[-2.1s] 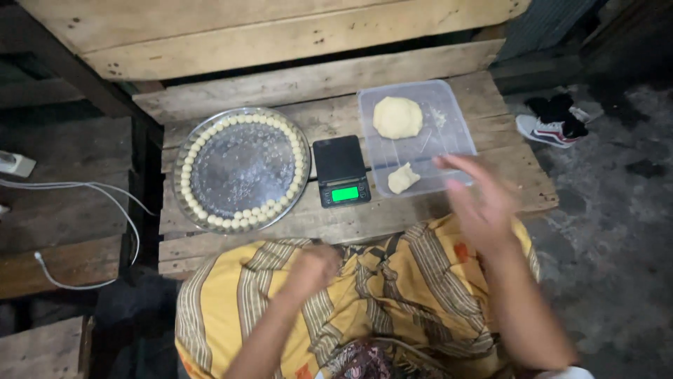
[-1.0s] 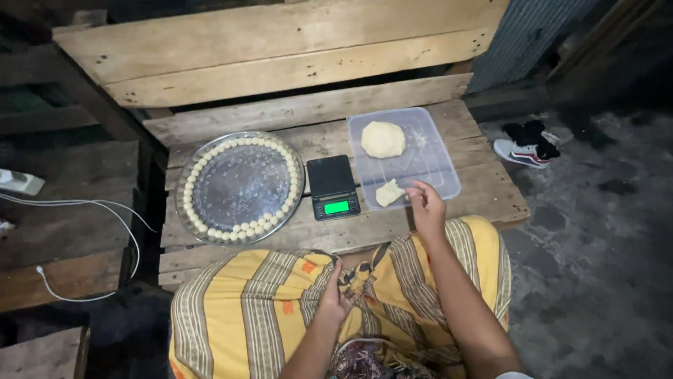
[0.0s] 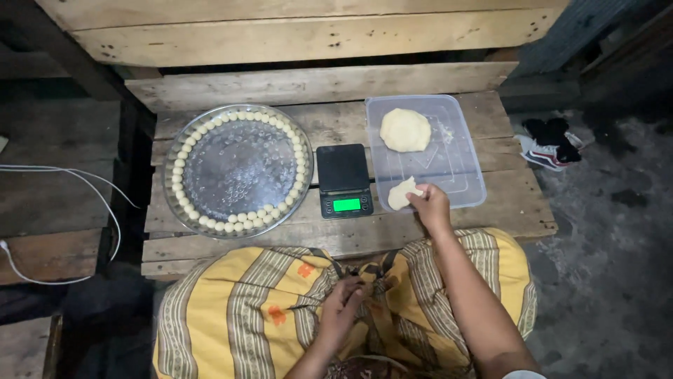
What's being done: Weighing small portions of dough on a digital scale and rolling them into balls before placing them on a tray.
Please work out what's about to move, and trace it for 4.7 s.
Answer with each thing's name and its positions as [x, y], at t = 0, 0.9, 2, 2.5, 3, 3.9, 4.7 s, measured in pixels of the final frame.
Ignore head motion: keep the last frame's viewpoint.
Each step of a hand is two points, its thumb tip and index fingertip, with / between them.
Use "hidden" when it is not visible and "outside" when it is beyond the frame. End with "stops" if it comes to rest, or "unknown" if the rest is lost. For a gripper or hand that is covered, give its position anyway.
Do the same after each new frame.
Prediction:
flat palm-sized dough chunk: [403, 194] [398, 220] [401, 195] stops
small dough portion: hidden hidden [352, 159] [338, 175] stops
left hand: [359, 293]/[362, 279] [401, 219]/[395, 212] [397, 258]/[400, 239] [319, 266]/[319, 249] [301, 254]/[290, 252] [319, 257]/[320, 264] [359, 292]/[362, 282]
right hand: [409, 197]/[415, 191] [414, 218]/[418, 217] [355, 163]/[354, 162] [369, 170]/[374, 169] [411, 191]/[413, 187] [407, 189]/[413, 182] [408, 197]/[416, 190]

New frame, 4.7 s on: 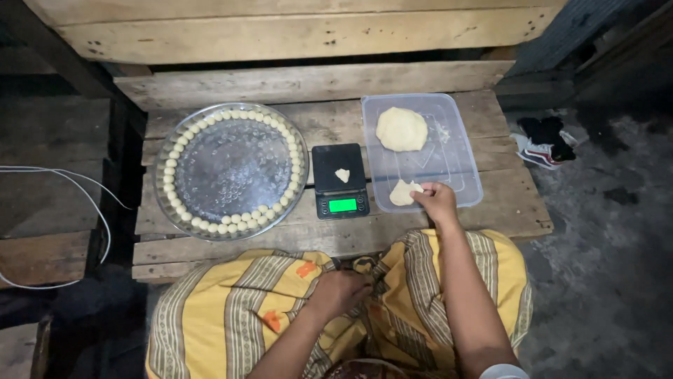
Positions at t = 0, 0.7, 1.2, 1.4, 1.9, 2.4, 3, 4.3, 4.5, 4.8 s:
flat palm-sized dough chunk: [404, 193] [391, 215] [354, 252] [348, 244] [331, 235] [329, 236] [342, 306] [352, 310] [358, 299] [423, 194]
small dough portion: [343, 175] [343, 175] [343, 175] [343, 175] [343, 175] [333, 172] [324, 199] stops
left hand: [366, 291]/[369, 281] [368, 240]/[356, 227] [367, 250]/[360, 246] [358, 238]/[352, 237] [339, 227]/[331, 228] [338, 228]/[329, 229] [335, 293]/[341, 286] [349, 317]/[343, 284] [357, 317]/[355, 292] [341, 294]/[343, 278]
right hand: [413, 196]/[422, 189] [403, 216]/[405, 207] [370, 250]/[372, 252] [371, 243]/[368, 245] [373, 189]/[372, 189] [342, 169]/[346, 168] [467, 265]/[465, 249] [363, 314]/[359, 305] [375, 298]/[369, 289] [431, 202]/[431, 193]

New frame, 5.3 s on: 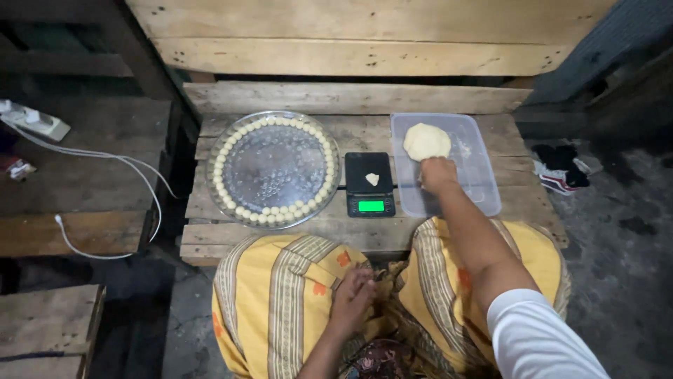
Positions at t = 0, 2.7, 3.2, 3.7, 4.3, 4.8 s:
left hand: [370, 284]/[372, 273] [407, 294]/[418, 292] [404, 316]/[410, 292] [391, 305]/[400, 277] [378, 315]/[382, 280] [381, 339]/[395, 284]
right hand: [428, 173]/[426, 170] outside/[415, 304] [378, 271]/[400, 262] [376, 342]/[385, 312] [378, 320]/[383, 284] [382, 338]/[382, 289]

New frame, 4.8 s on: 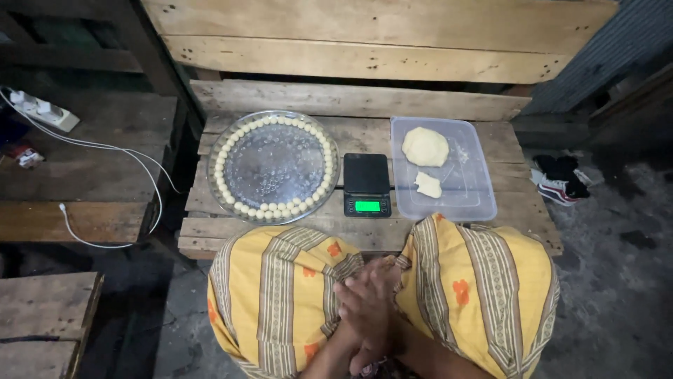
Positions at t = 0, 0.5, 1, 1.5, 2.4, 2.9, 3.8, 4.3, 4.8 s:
flat palm-sized dough chunk: [428, 185] [428, 185] [428, 185] [428, 185] [426, 185] [425, 187] [397, 237] [379, 243] [386, 232]
small dough portion: hidden [355, 284] hidden hidden [257, 209] stops
left hand: [369, 326]/[385, 274] [351, 268]/[356, 265] [249, 195]/[249, 194] [257, 202]/[259, 203] [374, 285]/[363, 272] [384, 280]/[381, 267] [395, 254]/[395, 249] [386, 253]/[382, 246] [382, 232]/[377, 228]
right hand: [369, 320]/[370, 274] [378, 295]/[385, 239] [379, 282]/[386, 237] [384, 275]/[390, 235] [428, 190]/[435, 182] [425, 191]/[429, 181] [405, 229]/[406, 231] [388, 245]/[390, 241] [412, 228]/[413, 229]

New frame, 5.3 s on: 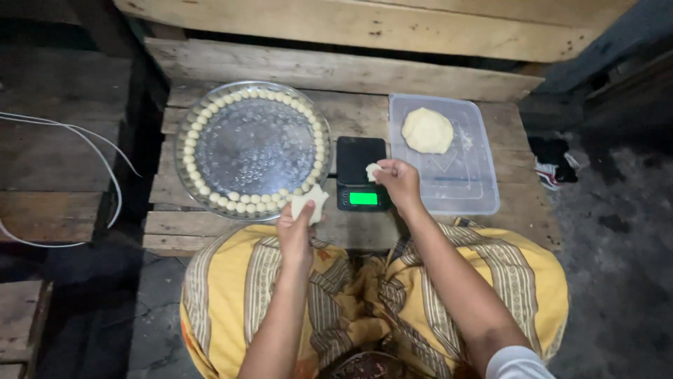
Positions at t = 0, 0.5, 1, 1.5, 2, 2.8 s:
flat palm-sized dough chunk: [309, 203] [349, 220] [374, 244] [378, 239] [426, 177] [410, 179]
small dough portion: [372, 172] [364, 154] [364, 154] [364, 154] [364, 154] [344, 180]
left hand: [311, 201]/[306, 200] [354, 222]/[348, 216] [383, 251]/[376, 246] [377, 244]/[374, 235] [365, 232]/[360, 221] [324, 209]/[348, 209]
right hand: [375, 173]/[379, 164] [373, 204]/[370, 197] [384, 248]/[385, 245] [382, 244]/[383, 236] [425, 184]/[426, 179] [352, 191]/[347, 178]

